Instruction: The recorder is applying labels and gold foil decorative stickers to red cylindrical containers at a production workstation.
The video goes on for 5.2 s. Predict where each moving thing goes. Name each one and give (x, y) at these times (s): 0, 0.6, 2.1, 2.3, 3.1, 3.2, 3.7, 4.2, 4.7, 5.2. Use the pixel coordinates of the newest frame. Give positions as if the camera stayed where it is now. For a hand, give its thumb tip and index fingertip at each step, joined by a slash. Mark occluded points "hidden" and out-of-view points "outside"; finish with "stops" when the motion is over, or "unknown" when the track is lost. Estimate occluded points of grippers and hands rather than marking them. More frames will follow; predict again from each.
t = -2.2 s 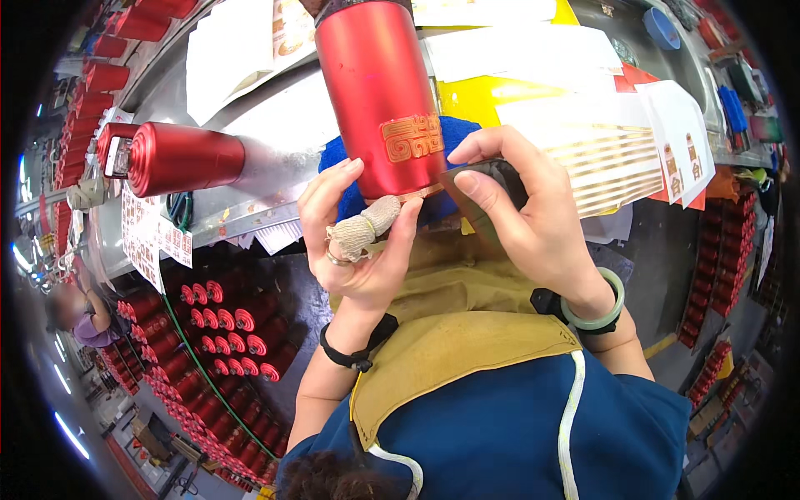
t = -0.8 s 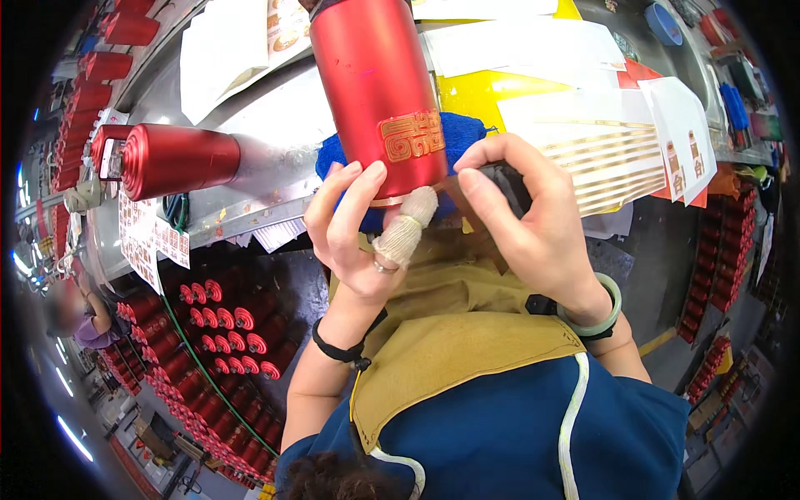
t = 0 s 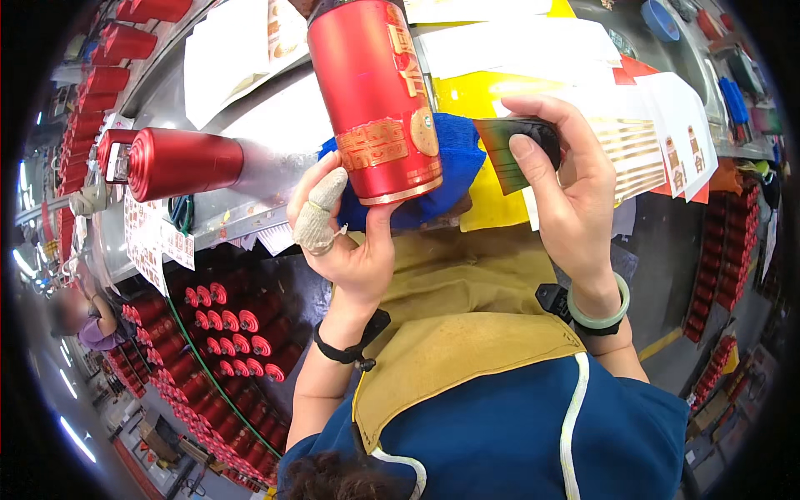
dark flat scraper: (512, 150) (485, 166) (445, 188) (446, 189) (446, 185) (444, 186) (446, 185) (443, 184) (446, 192) (447, 184)
left hand: (396, 193)/(339, 171) (415, 168)/(335, 99) (389, 187)/(352, 136) (389, 188)/(336, 141) (383, 181)/(344, 134) (382, 186)/(334, 136) (389, 182)/(336, 135) (403, 177)/(352, 129) (391, 187)/(333, 140) (399, 182)/(336, 132)
right hand: (522, 140)/(511, 107) (492, 148)/(468, 117) (470, 225)/(442, 211) (471, 216)/(444, 208) (475, 220)/(449, 198) (478, 219)/(452, 197) (473, 225)/(450, 207) (473, 217)/(442, 204) (469, 221)/(441, 213) (479, 216)/(450, 204)

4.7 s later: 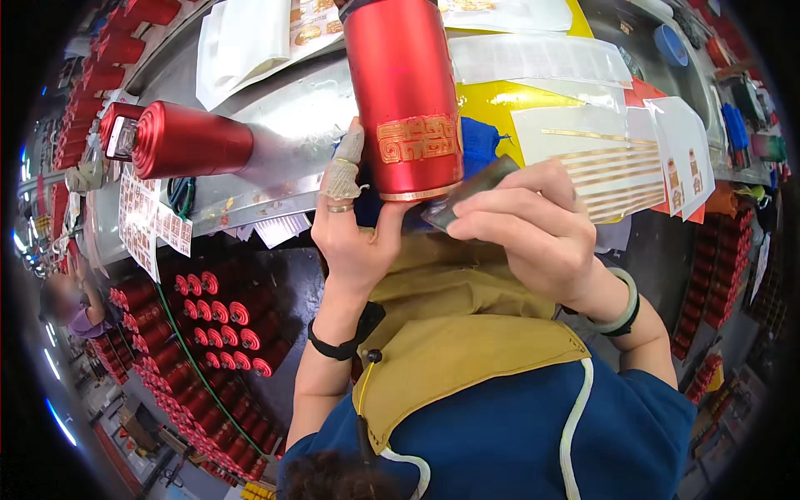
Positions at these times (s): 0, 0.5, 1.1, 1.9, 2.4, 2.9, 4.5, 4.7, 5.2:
dark flat scraper: (469, 194) (471, 186) (430, 154) (447, 197) (465, 198) (480, 221) (625, 17) (587, 52) (481, 31)
gold square-seal lettering decal: hidden hidden hidden hidden hidden hidden (602, 16) (514, 56) (406, 59)
left hand: (408, 185)/(356, 133) (416, 181)/(362, 125) (404, 181)/(359, 125) (412, 183)/(368, 126) (401, 185)/(359, 135) (401, 180)/(354, 123) (422, 189)/(367, 117) (437, 198)/(379, 106) (413, 90)/(373, 49)
right hand: (488, 224)/(464, 214) (498, 220)/(474, 206) (459, 193)/(429, 168) (465, 233)/(443, 212) (490, 215)/(468, 211) (497, 222)/(487, 208) (605, 18)/(606, 16) (526, 50)/(526, 48) (423, 38)/(429, 19)

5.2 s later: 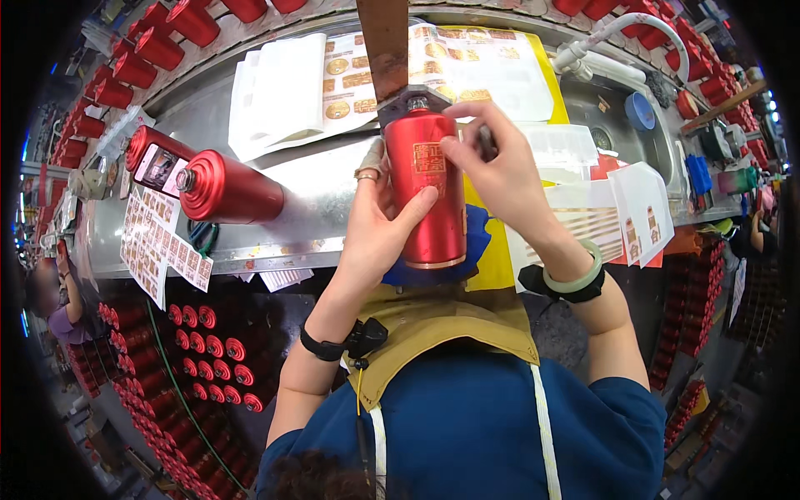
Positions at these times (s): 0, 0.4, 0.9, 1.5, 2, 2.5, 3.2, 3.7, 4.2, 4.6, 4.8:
dark flat scraper: (485, 142) (479, 144) (479, 145) (482, 143) (482, 176) (457, 240) (456, 240) (457, 239) (486, 173) stops
left hand: (434, 187)/(401, 142) (439, 187)/(401, 145) (437, 189)/(399, 148) (382, 164)/(392, 145) (432, 189)/(394, 143) (423, 185)/(393, 141) (424, 184)/(392, 142) (423, 182)/(391, 140) (411, 165)/(390, 128) (417, 172)/(393, 132) (417, 171)/(390, 131)
right hand: (444, 146)/(448, 127) (425, 151)/(453, 134) (423, 153)/(453, 132) (433, 137)/(451, 131) (456, 140)/(457, 137) (456, 225)/(451, 200) (455, 227)/(448, 202) (457, 224)/(452, 202) (445, 175)/(457, 171) (437, 186)/(455, 170) (438, 183)/(456, 166)

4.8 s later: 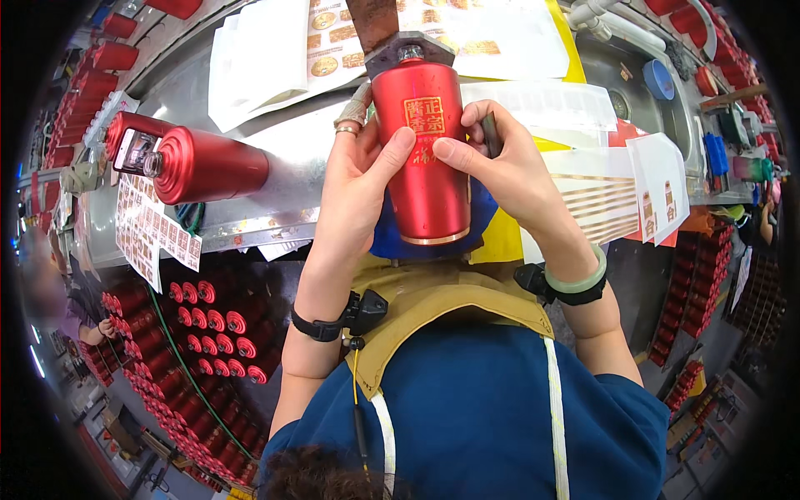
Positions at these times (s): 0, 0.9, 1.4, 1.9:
dark flat scraper: (491, 134) (456, 93) (430, 66) (408, 106)
left hand: (411, 131)/(381, 85) (297, 151)/(320, 123) unknown
right hand: (436, 144)/(458, 125) (425, 218)/(391, 220) (460, 73)/(431, 59) (446, 129)/(417, 125)

